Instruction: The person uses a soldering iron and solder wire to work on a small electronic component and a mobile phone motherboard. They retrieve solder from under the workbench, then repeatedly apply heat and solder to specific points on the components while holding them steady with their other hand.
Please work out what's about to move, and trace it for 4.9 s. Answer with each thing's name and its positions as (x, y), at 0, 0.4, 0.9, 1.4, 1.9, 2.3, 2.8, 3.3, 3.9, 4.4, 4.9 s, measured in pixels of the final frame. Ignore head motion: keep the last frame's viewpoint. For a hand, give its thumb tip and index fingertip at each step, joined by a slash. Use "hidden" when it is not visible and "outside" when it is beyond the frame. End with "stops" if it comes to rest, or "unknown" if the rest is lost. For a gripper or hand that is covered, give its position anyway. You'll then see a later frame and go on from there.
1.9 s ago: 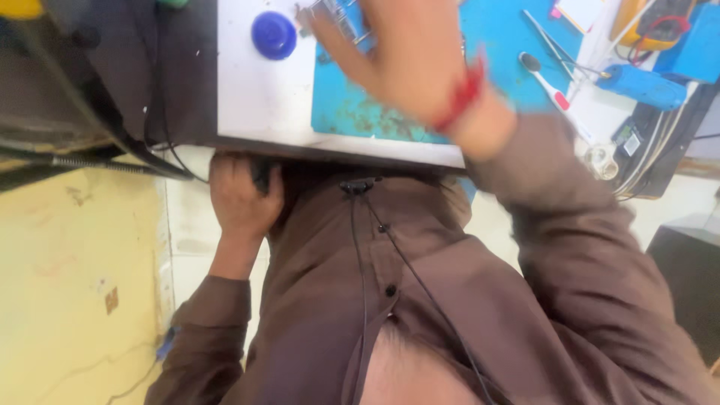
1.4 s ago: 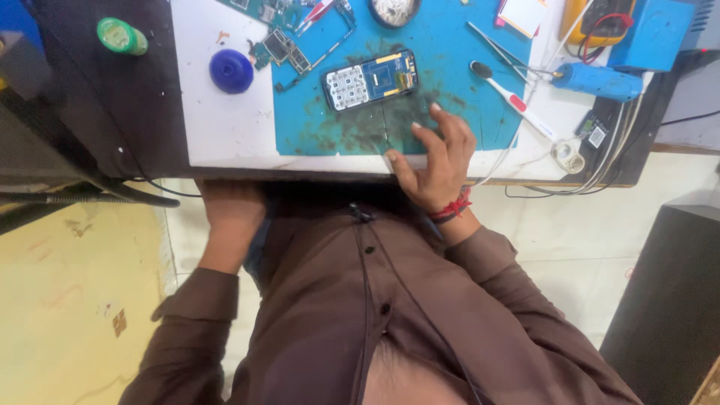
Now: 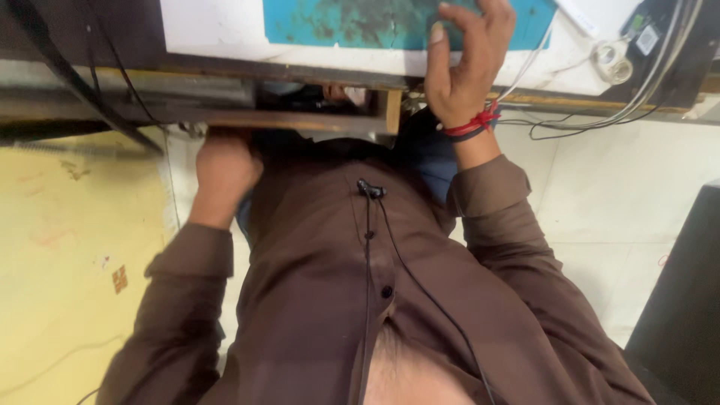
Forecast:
wooden drawer: (214, 110) (203, 129) (192, 121) (192, 121) (192, 121) (192, 121) (192, 121) (192, 121) (199, 138) (193, 140) (255, 81)
translucent round plastic container: hidden (286, 107) (275, 106) (276, 113) (304, 127) (335, 123) (324, 124) hidden hidden hidden hidden
white spool of solder wire: hidden hidden hidden hidden hidden hidden hidden (333, 92) (347, 109) (360, 124) (416, 42)
left hand: (252, 155)/(243, 149) (251, 193)/(245, 192) (257, 192)/(246, 187) (235, 145)/(237, 135) (233, 111)/(230, 101) (280, 123)/(279, 118) (277, 113)/(272, 97) (304, 146)/(290, 116) (294, 157)/(272, 138) (280, 146)/(252, 120) (332, 137)/(330, 131)
right hand: (437, 32)/(445, 16) (428, 24)/(448, 3) (288, 132)/(262, 89) (282, 123)/(276, 112) (315, 146)/(278, 94) (343, 153)/(318, 87) (336, 153)/(317, 89) (369, 66)/(358, 56) (316, 121)/(301, 100) (361, 130)/(364, 105) (416, 56)/(430, 27)

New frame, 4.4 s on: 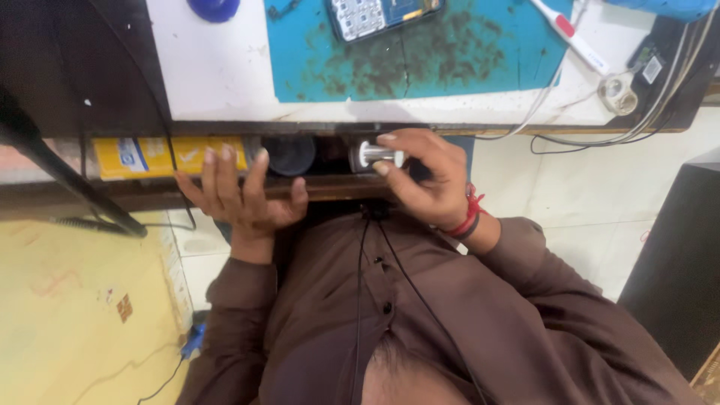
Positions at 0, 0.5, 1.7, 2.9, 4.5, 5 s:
wooden drawer: (202, 178) (259, 108) hidden hidden hidden hidden
white spool of solder wire: (380, 156) (433, 67) (388, 91) (337, 83) (308, 99) (181, 54)
left hand: (295, 179)/(265, 156) (341, 157)/(338, 151) (370, 153)/(359, 97) (334, 111)/(287, 42) (321, 122)/(295, 67) (201, 74)/(161, 32)
right hand: (381, 161)/(384, 138) (433, 81)/(447, 52) (405, 101)/(406, 77) (376, 179)/(380, 163) unknown

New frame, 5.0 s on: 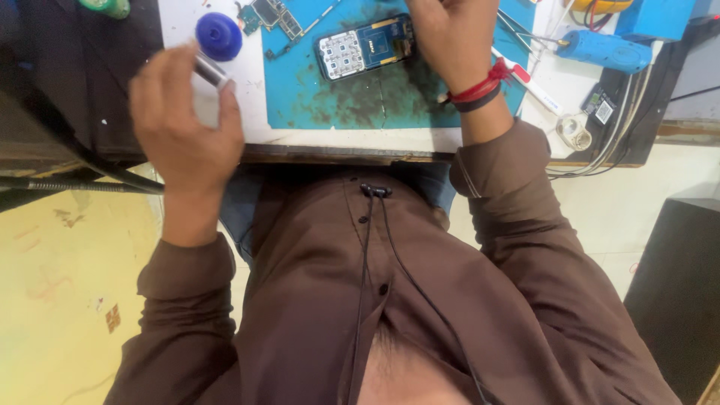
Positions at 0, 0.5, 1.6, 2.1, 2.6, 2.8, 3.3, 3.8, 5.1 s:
short piece of solder wire: hidden (401, 50) (374, 114) (396, 96) (351, 46) (345, 63) (359, 71) (365, 102) (220, 188)
opened keypad phone with motherboard: (366, 47) (366, 47) (366, 47) (360, 46) (364, 19) stops

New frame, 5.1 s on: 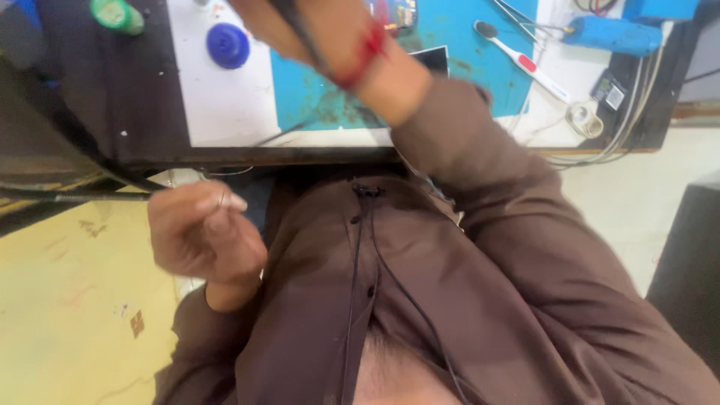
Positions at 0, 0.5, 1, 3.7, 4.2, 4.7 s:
short piece of solder wire: (225, 201) (367, 55) (375, 48) (383, 28) stops
black soldering iron: hidden (495, 32) (534, 32) hidden hidden (507, 22)
left hand: (220, 207)/(214, 197) (354, 63)/(351, 60) (363, 55)/(359, 55) (373, 30)/(368, 32) (373, 29)/(368, 31) (373, 28)/(370, 25)

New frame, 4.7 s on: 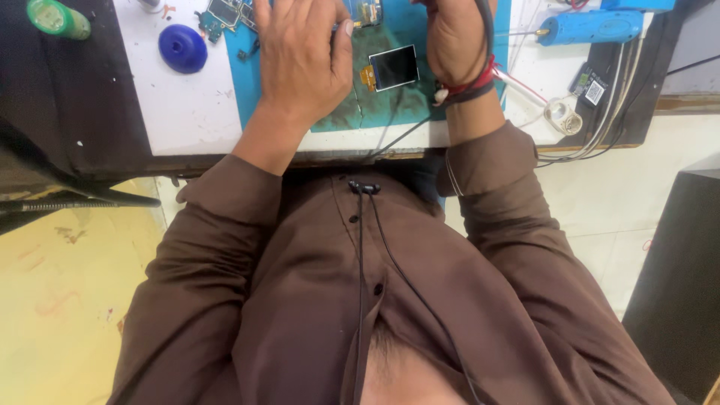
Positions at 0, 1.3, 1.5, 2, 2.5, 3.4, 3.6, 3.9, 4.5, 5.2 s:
short piece of solder wire: (356, 25) (345, 102) (343, 102) (331, 104) (304, 111) stops
black soldering iron: (485, 13) (402, 90) (403, 90) (414, 91) (407, 99) (408, 116) (406, 134) (403, 136) (404, 139) (409, 132)
metal tweezers: hidden (400, 121) (399, 121) (411, 122) (406, 139) (315, 107) (319, 110) (318, 110) (304, 103) (187, 108)
left hand: (343, 27)/(339, 24) (336, 106)/(342, 95) (334, 104)/(340, 95) (327, 100)/(328, 87) (361, 122)/(369, 101) (348, 96)/(339, 90) (350, 96)/(343, 92) (350, 94)/(342, 92) (340, 88)/(327, 79) (205, 91)/(190, 106)
right hand: outside (380, 110)/(382, 107) (380, 111)/(384, 106) (386, 111)/(396, 104) (371, 123)/(386, 115) (405, 125)/(413, 111) (404, 133)/(416, 132) (403, 137)/(415, 139) (401, 137)/(413, 138) (412, 137)/(422, 135)

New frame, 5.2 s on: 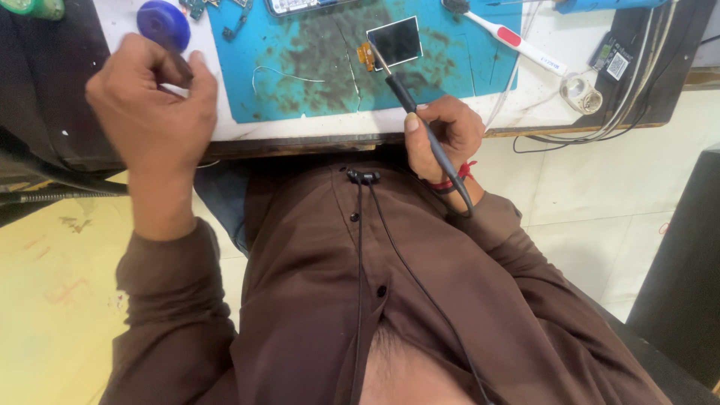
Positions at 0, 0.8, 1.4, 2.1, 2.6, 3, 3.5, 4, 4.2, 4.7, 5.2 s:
short piece of solder wire: (283, 75) (296, 84) (366, 109) (340, 63) (338, 56) (337, 50) (336, 51) (335, 48) (335, 48) (337, 50) (339, 53)
black soldering iron: (412, 110) (415, 101) (410, 92) (409, 105) (402, 119) (400, 118) (400, 118) (401, 115) (402, 117) (405, 123) (406, 122)
metal tweezers: (174, 85) (169, 45) stops
left hand: (193, 67)/(177, 83) (283, 86)/(291, 69) (362, 111)/(363, 101) (338, 67)/(331, 67) unknown
right hand: (415, 115)/(425, 113) (420, 113)/(432, 107) (382, 104)/(393, 78) (397, 101)/(409, 92) (392, 112)/(406, 110) (391, 112)/(403, 110) (391, 110)/(402, 107) (392, 110)/(404, 106) (393, 112)/(404, 111) (396, 113)/(408, 114) (400, 116)/(412, 118)

